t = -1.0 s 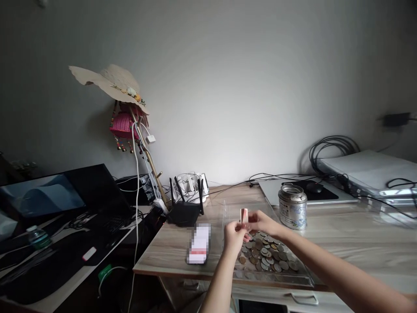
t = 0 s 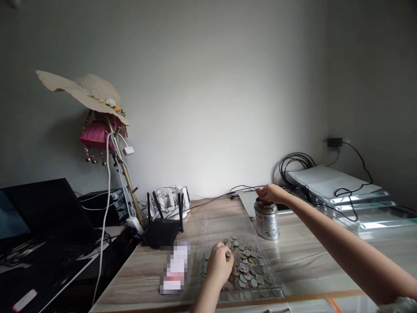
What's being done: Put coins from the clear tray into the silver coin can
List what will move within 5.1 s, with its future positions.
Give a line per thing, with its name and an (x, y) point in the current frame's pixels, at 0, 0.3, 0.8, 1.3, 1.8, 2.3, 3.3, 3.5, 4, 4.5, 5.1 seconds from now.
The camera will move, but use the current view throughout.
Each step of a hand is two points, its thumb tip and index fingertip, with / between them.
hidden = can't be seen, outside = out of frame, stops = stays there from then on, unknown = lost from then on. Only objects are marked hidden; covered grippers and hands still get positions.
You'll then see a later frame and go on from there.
handful of coins: hidden hidden hidden hidden hidden (240, 266) (230, 249) (228, 251) (231, 252) (234, 252) (241, 259)
left hand: (231, 255)/(233, 258) (232, 255)/(235, 258) (233, 254)/(235, 257) (221, 256)/(228, 241) (235, 270)/(230, 255) (242, 282)/(239, 272) (229, 243)/(229, 242) (227, 246)/(227, 244) (228, 245)/(229, 244) (237, 251)/(234, 243) (243, 248)/(243, 249)
right hand: (261, 201)/(266, 201) (259, 201)/(266, 203) (264, 199)/(264, 205) (265, 204)/(261, 201) (240, 267)/(232, 255) (248, 282)/(240, 278) (233, 243)/(231, 242) (231, 243)/(233, 249) (262, 198)/(261, 199) (253, 206)/(252, 207) (243, 244)/(242, 248)

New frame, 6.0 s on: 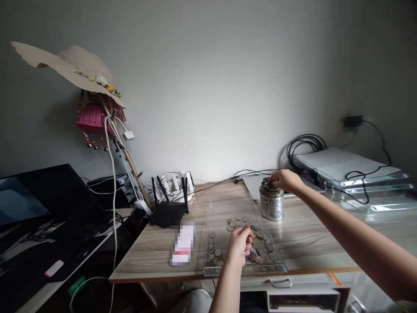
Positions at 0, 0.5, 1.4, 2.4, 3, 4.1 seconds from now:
handful of coins: (250, 235) (248, 233) (247, 236) (246, 234) (238, 202) (235, 201)
left hand: (250, 224)/(252, 235) (248, 222)/(250, 232) (248, 227)/(249, 231) (247, 231)/(244, 223) (242, 201)/(241, 203) (236, 197)/(241, 196)
right hand: (273, 183)/(270, 183) (249, 221)/(245, 219) (273, 182)/(270, 184) (259, 183)/(258, 183) (255, 189)/(251, 187) (272, 182)/(271, 183)

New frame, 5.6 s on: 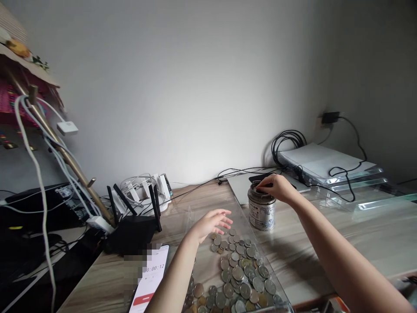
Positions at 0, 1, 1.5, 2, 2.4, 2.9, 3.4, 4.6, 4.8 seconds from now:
left hand: (226, 213)/(232, 214) (226, 219)/(229, 219) (232, 212)/(245, 231) (228, 217)/(236, 221) (236, 225)/(237, 223) (240, 226)/(236, 226) (236, 214)/(233, 218) stops
right hand: (258, 187)/(258, 189) (259, 298)/(245, 295) (236, 228)/(232, 230) (236, 203)/(232, 206) (261, 186)/(265, 187) (257, 188)/(259, 189) (236, 215)/(233, 220) (234, 221)/(232, 220) (237, 215)/(233, 215)

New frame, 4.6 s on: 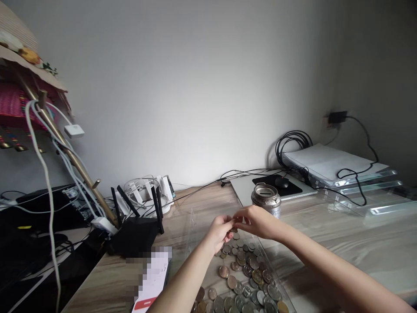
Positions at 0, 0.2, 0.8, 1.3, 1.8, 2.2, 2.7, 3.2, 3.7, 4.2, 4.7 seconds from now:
silver coin: hidden (238, 221) (262, 191) hidden hidden hidden hidden hidden hidden hidden hidden
left hand: (240, 218)/(234, 224) (239, 218)/(235, 224) (241, 231)/(238, 228) (241, 223)/(236, 223) (238, 225)/(240, 225) (230, 213)/(240, 222) (223, 207)/(237, 213) (239, 231)/(243, 232) (268, 301)/(264, 257) (255, 302)/(261, 292) (237, 239)/(234, 232)
right hand: (236, 226)/(235, 224) (240, 219)/(236, 219) (269, 190)/(263, 190) (240, 223)/(235, 226) (266, 187)/(259, 187) (256, 194)/(248, 189) (239, 215)/(236, 217) (267, 190)/(263, 191) (250, 203)/(247, 204) (264, 272)/(257, 266) (284, 304)/(271, 290)

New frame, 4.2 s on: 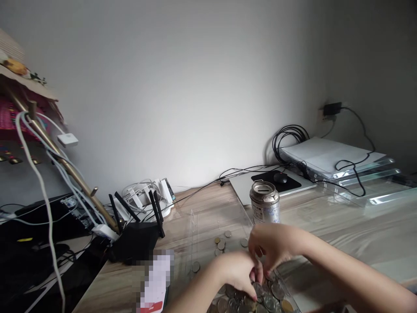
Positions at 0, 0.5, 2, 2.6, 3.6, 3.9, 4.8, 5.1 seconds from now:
handful of coins: hidden (230, 231) (235, 244) (229, 229) (233, 223) (234, 220) (226, 226) (221, 227)
left hand: (258, 301)/(263, 290) (237, 238)/(234, 232) (244, 236)/(240, 235) (234, 216)/(233, 221) (238, 219)/(239, 231) (237, 215)/(238, 229) (228, 215)/(230, 223) (222, 212)/(223, 221)
right hand: (265, 270)/(258, 264) (287, 301)/(273, 288) (262, 186)/(260, 187) (233, 223)/(229, 220) (262, 183)/(257, 181) (239, 215)/(233, 216) (242, 212)/(237, 214) (230, 224)/(228, 230)

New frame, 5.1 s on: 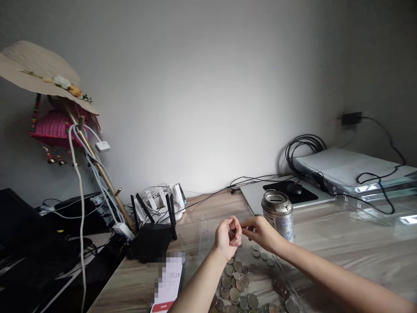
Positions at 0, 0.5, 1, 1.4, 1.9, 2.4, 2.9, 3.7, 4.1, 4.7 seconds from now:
handful of coins: (233, 233) (235, 230) (235, 232) (241, 240) (244, 245) (239, 238) stops
silver coin: hidden (236, 226) (266, 194) (274, 198) hidden hidden hidden hidden hidden hidden
silver coin: hidden hidden hidden hidden hidden hidden hidden (241, 227) (273, 194) hidden
left hand: (233, 219)/(234, 227) (233, 216)/(237, 224) (235, 223)/(239, 227) (244, 238)/(245, 230) (249, 242)/(252, 237) (244, 238)/(244, 232) (243, 237)/(241, 231) (244, 221)/(247, 226) (244, 239)/(244, 232) (247, 228)/(247, 240)
right hand: (242, 231)/(239, 238) (238, 226)/(238, 244) (270, 194)/(267, 194) (275, 196)/(273, 198) (276, 199)/(273, 200) (275, 197)/(274, 197) (264, 191)/(262, 190) (243, 233)/(239, 232) (277, 193)/(274, 193) (244, 228)/(238, 227)

